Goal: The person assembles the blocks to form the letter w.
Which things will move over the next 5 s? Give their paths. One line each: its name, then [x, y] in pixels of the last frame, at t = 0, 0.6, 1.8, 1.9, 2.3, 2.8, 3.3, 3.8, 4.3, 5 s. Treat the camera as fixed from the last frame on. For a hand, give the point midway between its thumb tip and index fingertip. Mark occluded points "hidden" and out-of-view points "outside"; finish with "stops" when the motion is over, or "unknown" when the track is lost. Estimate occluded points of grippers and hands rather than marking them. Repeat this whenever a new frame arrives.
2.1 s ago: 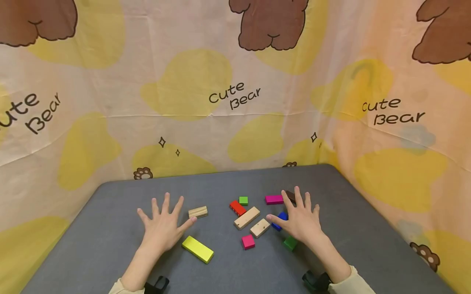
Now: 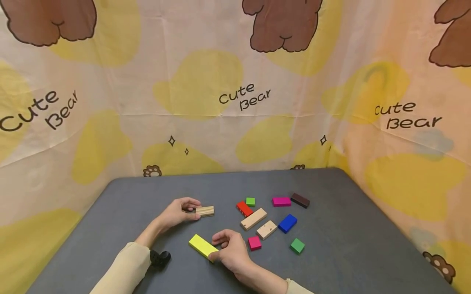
long yellow block: [204, 247] [204, 248] [222, 240] [223, 239] [223, 239] [219, 242] [216, 240] [214, 238] stops
right hand: [208, 251] [208, 252] [229, 244] [229, 244] [226, 246] [224, 252] [221, 251] [219, 249] stops

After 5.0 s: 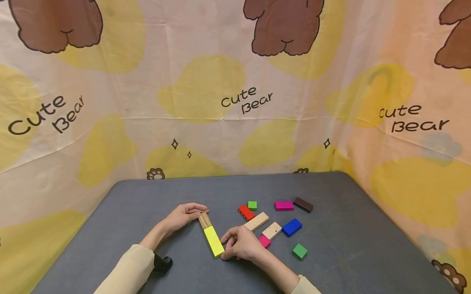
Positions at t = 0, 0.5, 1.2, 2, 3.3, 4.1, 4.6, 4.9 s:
right hand: [219, 252] [219, 252] [220, 252] [220, 253] [219, 252] [237, 236] [262, 238] [261, 239]

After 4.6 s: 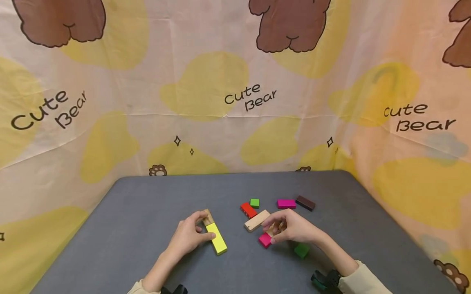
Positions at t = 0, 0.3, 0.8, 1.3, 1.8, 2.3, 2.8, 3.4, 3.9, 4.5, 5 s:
pink square block: [265, 240] [265, 240] [266, 241] [266, 241] [265, 242] [265, 242] [264, 242] [259, 246] [255, 248] [238, 256] [232, 254]
right hand: [265, 236] [264, 237] [262, 241] [263, 241] [263, 241] [261, 241] [260, 242] [257, 245] [252, 247] [237, 256] [231, 255]

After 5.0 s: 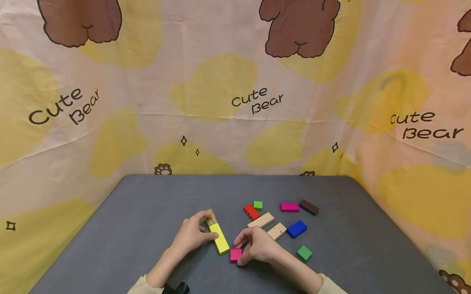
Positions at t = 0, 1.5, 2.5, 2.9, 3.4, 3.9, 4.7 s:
right hand: [234, 255] [233, 255] [233, 255] [242, 234] [270, 227] [274, 230] [274, 223]

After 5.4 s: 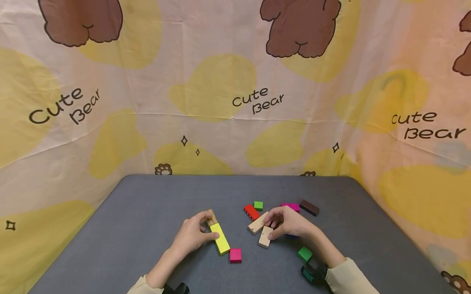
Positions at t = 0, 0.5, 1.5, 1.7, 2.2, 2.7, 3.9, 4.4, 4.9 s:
short wooden block with dark knots: [266, 236] [264, 240] [256, 238] [253, 235] [245, 240] stops
right hand: [264, 231] [258, 234] [251, 240] [248, 238] [243, 240] stops

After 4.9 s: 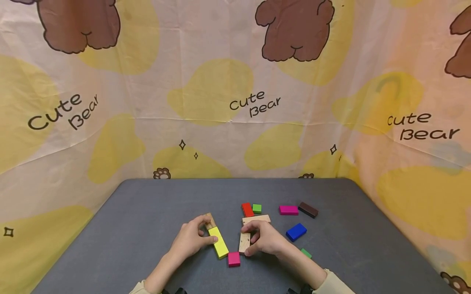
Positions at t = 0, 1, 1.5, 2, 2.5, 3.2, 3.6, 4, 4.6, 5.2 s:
red block: [247, 210] [247, 210] [247, 210] [246, 210] [245, 210] [236, 216] [237, 218] [244, 218] [247, 224] [246, 224]
right hand: [241, 244] [250, 215] [247, 209] [245, 208] [242, 210] [232, 216] [233, 219] [241, 219] [248, 220] [246, 219]

